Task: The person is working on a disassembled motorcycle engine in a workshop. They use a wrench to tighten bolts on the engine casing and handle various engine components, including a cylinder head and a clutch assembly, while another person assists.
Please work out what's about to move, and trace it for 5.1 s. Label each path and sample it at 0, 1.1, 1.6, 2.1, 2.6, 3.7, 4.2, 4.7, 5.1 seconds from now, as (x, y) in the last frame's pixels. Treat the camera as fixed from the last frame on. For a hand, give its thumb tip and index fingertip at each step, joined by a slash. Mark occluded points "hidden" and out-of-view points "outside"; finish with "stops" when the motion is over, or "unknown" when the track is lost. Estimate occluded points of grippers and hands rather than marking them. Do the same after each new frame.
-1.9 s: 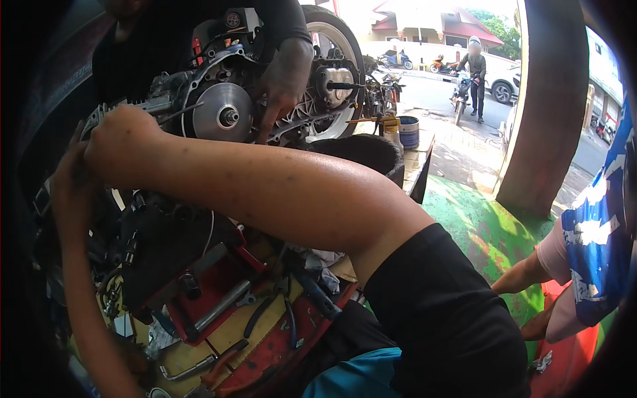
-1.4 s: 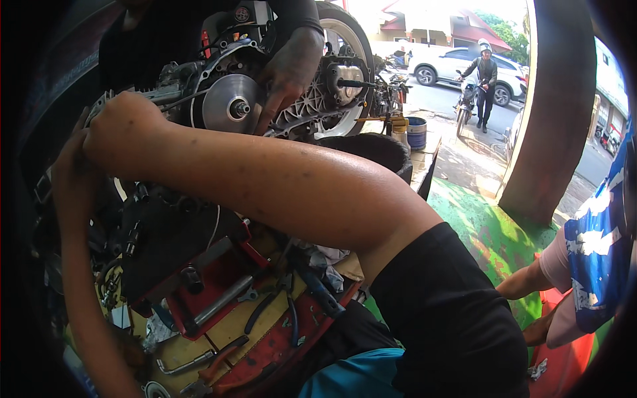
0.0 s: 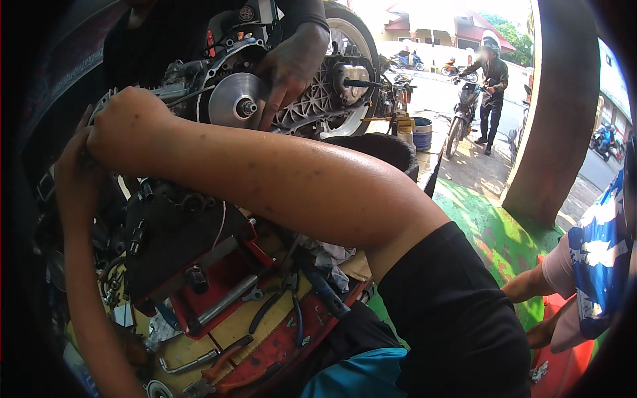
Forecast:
red-handled screwdriver: (181, 99) hidden hidden hidden hidden hidden (187, 63) (175, 70) (189, 87)
left hand: (101, 155)/(96, 127) (118, 151)/(99, 124) (121, 148)/(104, 121) (120, 151)/(102, 118) (122, 150)/(103, 125) (121, 153)/(103, 125) (120, 152)/(102, 128) (121, 154)/(100, 124) (118, 158)/(104, 123)
right hand: (118, 158)/(118, 147) (133, 134)/(132, 127) (128, 137)/(122, 126) (130, 134)/(132, 124) (131, 130)/(132, 124) (130, 129)/(130, 122) outside (124, 59)/(116, 48) (126, 149)/(121, 142)

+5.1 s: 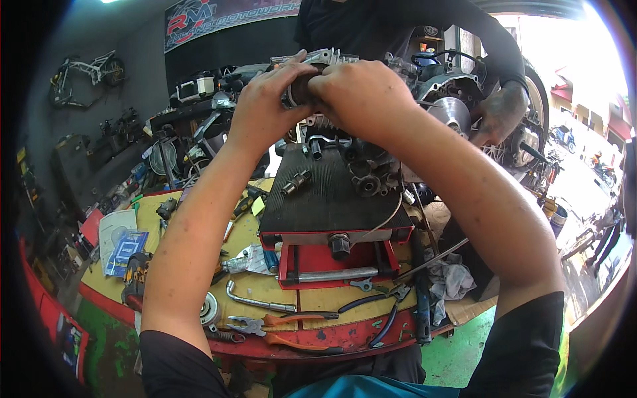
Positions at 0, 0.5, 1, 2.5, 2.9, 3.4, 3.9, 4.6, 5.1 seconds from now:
red-handled screwdriver: (414, 87) (413, 103) hidden (342, 201) stops
left hand: (314, 107)/(312, 71) (315, 107)/(312, 69) (313, 106)/(311, 70) (313, 95)/(304, 57) (295, 89)/(297, 75) (230, 333)/(225, 328) (269, 324)/(264, 316) (247, 317)/(245, 314) (204, 310)/(206, 305)
right hand: (329, 105)/(326, 96) (333, 103)/(330, 93) outside (454, 209)/(444, 191) (418, 303)/(413, 296) (459, 348)/(459, 352) (488, 390)/(484, 397) (478, 252)/(461, 277) (443, 172)/(430, 189)

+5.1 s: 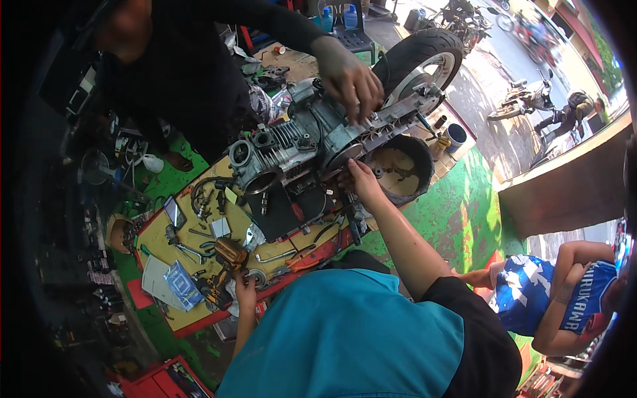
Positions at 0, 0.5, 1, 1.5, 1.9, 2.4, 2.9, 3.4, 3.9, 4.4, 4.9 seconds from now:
round silver variator pulley: (344, 156) (346, 156) (352, 153) (347, 153) (348, 157) (347, 160) (348, 160) (348, 160) (352, 169) (362, 179) (375, 197)
left hand: (252, 276)/(248, 271) (261, 268)/(257, 263) (337, 183)/(340, 177) (339, 175)/(333, 169) (341, 179)/(332, 171) (345, 179)/(337, 173) (345, 181)/(338, 174) (350, 184)/(327, 174) (337, 204)/(334, 193) (338, 208)/(338, 199) (356, 221)/(342, 201)
right hand: (349, 159)/(342, 165) (342, 165)/(336, 173) (349, 167)/(354, 144) (351, 167)/(349, 155) (354, 163)/(350, 152) (354, 168)/(343, 157) (355, 169)/(338, 156) (355, 171)/(338, 158) (360, 179)/(344, 167) (369, 190)/(350, 180) (385, 209)/(364, 195)

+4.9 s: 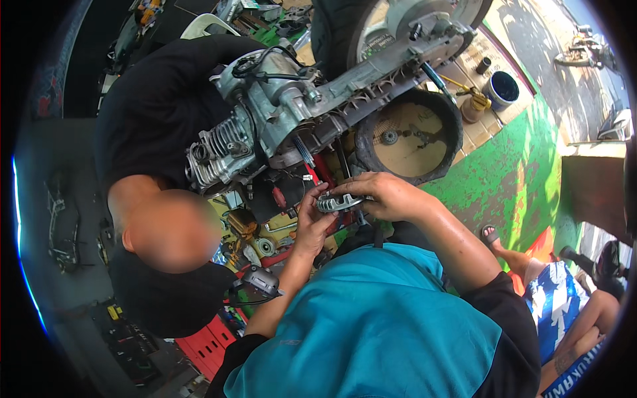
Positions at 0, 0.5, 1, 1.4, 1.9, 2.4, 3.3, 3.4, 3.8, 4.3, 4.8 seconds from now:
round silver variator pulley: (338, 202) (343, 202) (337, 202) (331, 199) (323, 187) (314, 177) (313, 174) (314, 173) (314, 172) (319, 170) (327, 162)
left hand: (337, 213)/(326, 185) (343, 213)/(331, 189) (339, 213)/(326, 193) (331, 210)/(317, 193) (324, 199)/(311, 182) (316, 187)/(305, 174) (316, 185)/(307, 171) (316, 185)/(307, 171) (321, 186)/(331, 184) (329, 175)/(342, 173) (337, 170)/(347, 178)
right hand: (369, 206)/(337, 190) (367, 210)/(344, 190) (360, 209)/(337, 190) (354, 205)/(333, 186) (343, 197)/(327, 175) (335, 182)/(318, 161) (335, 178)/(315, 158) (334, 178)/(316, 158) (333, 178)/(315, 159) (338, 174)/(318, 155) (346, 166)/(338, 147)

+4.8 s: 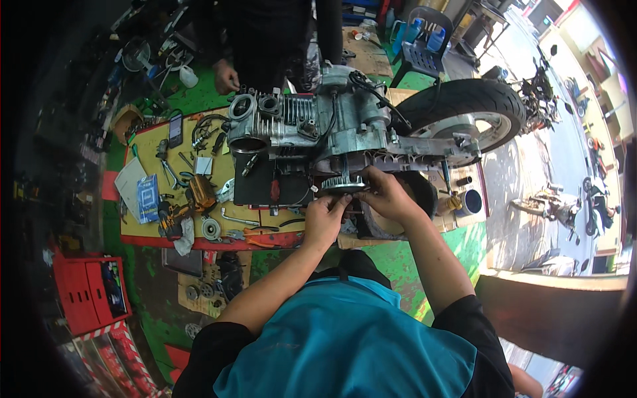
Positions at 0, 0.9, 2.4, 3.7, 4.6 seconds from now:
round silver variator pulley: (343, 185) (338, 193) (342, 220) (318, 259) (337, 217)
left hand: (349, 196)/(347, 207) (342, 205)/(338, 205) (346, 233)/(338, 221) (281, 277)/(298, 243) (346, 232)/(341, 224)
right hand: (360, 196)/(361, 180) (350, 205)/(345, 186) (363, 224)/(355, 212) (335, 269)/(338, 270) (354, 224)/(348, 205)

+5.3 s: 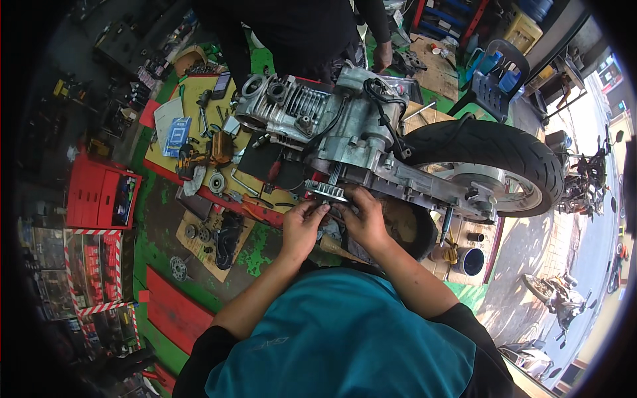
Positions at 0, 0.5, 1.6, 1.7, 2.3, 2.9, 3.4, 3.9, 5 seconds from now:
round silver variator pulley: (327, 192) (327, 191) (339, 173) (338, 171) (338, 171) (336, 170) (330, 174) stops
left hand: (325, 206)/(326, 205) (324, 208)/(321, 203) (333, 184)/(331, 184) (334, 180)/(333, 180) (330, 181)/(337, 185) (333, 175)/(340, 179) (322, 210)/(325, 192) (323, 210)/(319, 195) (333, 184)/(333, 175)
right hand: (339, 206)/(342, 193) (335, 211)/(334, 186) (362, 202)/(369, 182) (371, 212)/(379, 194) (364, 220)/(370, 211) (365, 216)/(367, 204) (346, 229)/(345, 215) (335, 217)/(335, 208) (351, 184)/(356, 179)

